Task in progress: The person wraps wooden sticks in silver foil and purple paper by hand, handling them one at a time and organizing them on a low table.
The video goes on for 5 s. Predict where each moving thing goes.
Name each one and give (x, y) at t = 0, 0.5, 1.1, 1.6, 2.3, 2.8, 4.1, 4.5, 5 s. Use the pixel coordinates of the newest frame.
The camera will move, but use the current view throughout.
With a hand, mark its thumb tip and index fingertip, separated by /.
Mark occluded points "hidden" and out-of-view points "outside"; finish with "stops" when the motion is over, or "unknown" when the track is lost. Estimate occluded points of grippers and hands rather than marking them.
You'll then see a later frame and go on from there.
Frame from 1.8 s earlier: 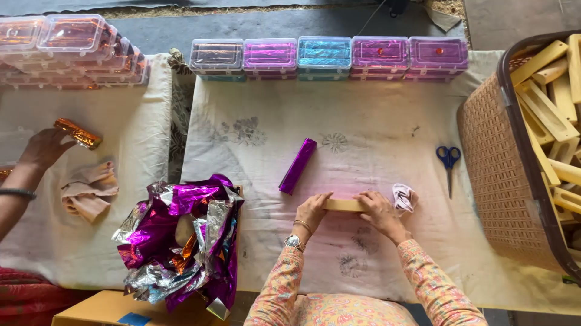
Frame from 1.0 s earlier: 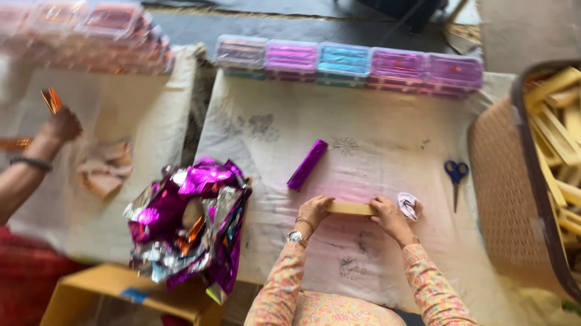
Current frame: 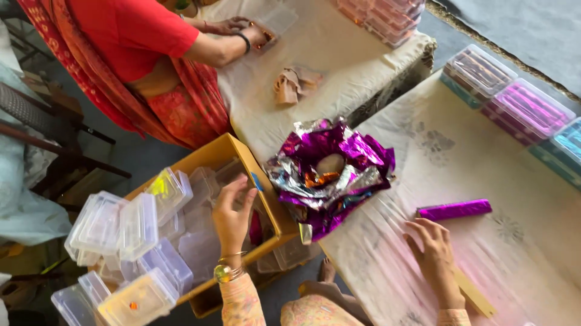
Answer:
purple and silver foil sheet: hidden hidden hidden hidden hidden hidden (377, 149) (397, 163) (412, 183)
smooth oval stone: (330, 165) (332, 170) (334, 170) (321, 146) (324, 164) (329, 165) (342, 159) (337, 159) (333, 164)
left hand: (230, 196)/(236, 177) (337, 181)/(332, 164) (339, 184)/(332, 162) (325, 150)/(316, 137) (326, 164)/(321, 156) (335, 171)/(315, 150) (344, 174)/(340, 154) (339, 175)/(333, 152) (335, 179)/(326, 151)
right hand: (405, 235)/(410, 220) (355, 185)/(353, 176) (350, 181)/(351, 166) (352, 183)/(352, 169) (341, 183)/(342, 178) (356, 172)/(372, 153) (363, 164)/(366, 160) (420, 173)/(424, 173) (419, 193)/(413, 187)

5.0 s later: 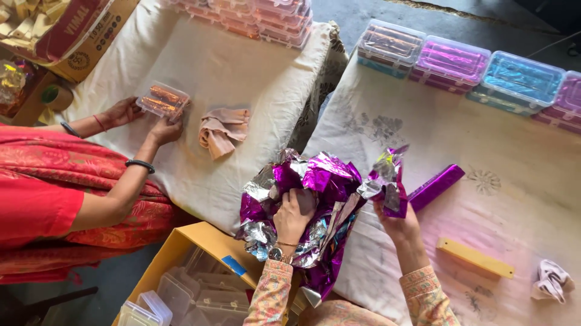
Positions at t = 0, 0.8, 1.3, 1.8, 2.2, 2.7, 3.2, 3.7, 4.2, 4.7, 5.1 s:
purple and silver foil sheet: (388, 181) (460, 252) (472, 294) (471, 302) (479, 294) (475, 289) (465, 282) (471, 277) (473, 249) (465, 235) (470, 230)
smooth oval stone: (305, 200) (322, 219) stops
left hand: (314, 210)/(291, 188) (487, 240)/(465, 229) (476, 270)/(477, 247) (466, 254)/(469, 247) (481, 252)/(474, 240) (461, 228)/(459, 230) (455, 221)/(454, 221) (471, 245)/(450, 229) (483, 290)/(484, 245) (461, 251)/(462, 235) (459, 258)/(463, 236)
right hand: (399, 189)/(391, 185) (457, 251)/(439, 244) (491, 273)/(502, 260) (495, 270)/(498, 267) (497, 278)/(508, 267) (527, 260)/(527, 257) (519, 251)/(518, 246) (503, 239)/(504, 235) (521, 237)/(515, 230) (489, 271)/(493, 249) (500, 283)/(507, 268)

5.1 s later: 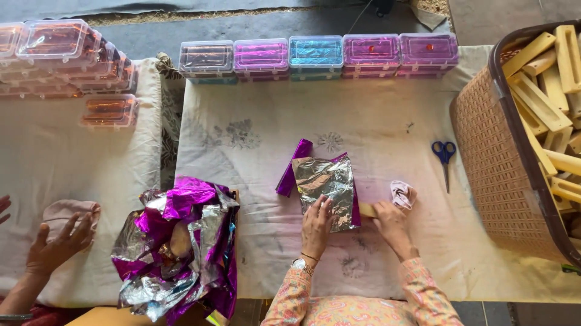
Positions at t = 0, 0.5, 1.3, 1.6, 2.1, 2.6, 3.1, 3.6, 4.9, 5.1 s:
wooden stick: (363, 209) (372, 186) (339, 215) (337, 217) (340, 218) (338, 219) (338, 221) (339, 219) (338, 213) (338, 213)
left hand: (334, 217)/(328, 198) (339, 222)/(335, 202) (317, 227)/(307, 205) (322, 227)/(320, 206) (322, 223)/(315, 213) (303, 218)/(302, 209) (296, 264)/(270, 254) (326, 225)/(326, 199) (332, 226)/(330, 220) (328, 226)/(330, 214)
right hand: (374, 220)/(373, 207) (372, 209)/(379, 196) (358, 224)/(352, 208) (358, 223)/(351, 208) (355, 226)/(354, 205) (361, 225)/(356, 208) (361, 226)/(355, 208) (355, 225)/(351, 206) stops

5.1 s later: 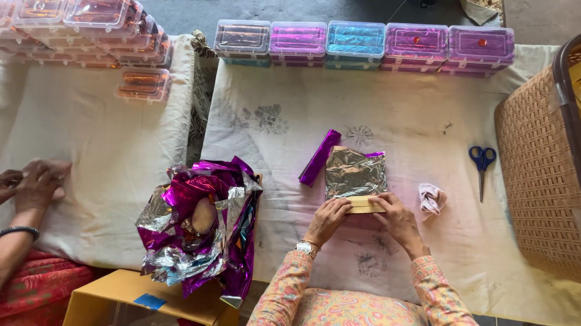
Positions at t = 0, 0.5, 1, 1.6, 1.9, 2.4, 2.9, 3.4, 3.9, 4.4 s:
purple and silver foil sheet: (356, 177) (357, 190) (360, 200) (362, 201) (362, 203) (357, 195) (357, 188) (358, 193) stops
left hand: (347, 217)/(350, 204) (348, 207)/(348, 203) (334, 208)/(332, 209) (351, 211)/(343, 204) (349, 212)/(346, 204) (345, 209)/(348, 193) (343, 211)/(345, 193) (342, 209)/(338, 187) (345, 186)/(347, 167) (348, 181)/(349, 177)
right hand: (374, 215)/(372, 199) (372, 208)/(372, 202) (372, 207)/(375, 201) (383, 206)/(390, 204) (374, 212)/(378, 205) (375, 210)/(373, 194) (374, 212)/(369, 192) (375, 211)/(378, 192) stops

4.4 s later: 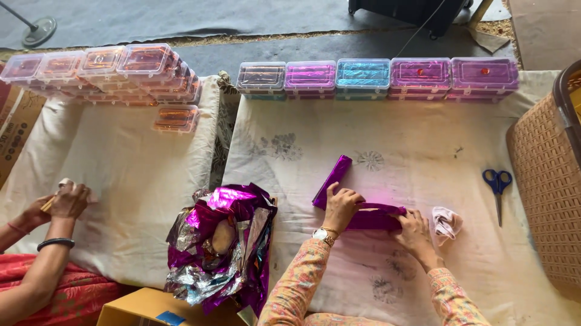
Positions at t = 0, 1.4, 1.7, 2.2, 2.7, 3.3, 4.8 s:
wooden stick: (374, 220) (376, 221) (378, 217) (375, 219) (378, 215) (368, 215) (363, 206)
purple and silver foil sheet: (374, 216) (376, 220) (380, 215) (375, 219) (378, 215) (368, 215) (363, 206)
left hand: (361, 203)/(362, 199) (361, 225)/(369, 217) (359, 218)/(370, 214) (363, 218)/(370, 218) (363, 222)/(370, 212) (356, 222)/(365, 212) (363, 215)/(359, 202)
right hand: (393, 233)/(391, 212) (392, 232)/(395, 212) (395, 222)/(404, 200) (388, 222)/(384, 212) (388, 219)/(383, 207) (385, 220)/(380, 208) (384, 215)/(388, 195)

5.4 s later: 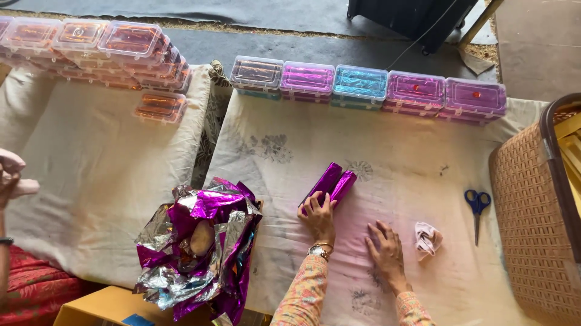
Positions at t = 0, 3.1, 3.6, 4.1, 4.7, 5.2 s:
small crumpled pale pink cloth: (428, 239) hidden hidden hidden (346, 225) (328, 244)
wooden stick: hidden hidden hidden outside outside (409, 234)
right hand: (367, 240)/(372, 224) outside outside outside outside (415, 241)/(407, 228)

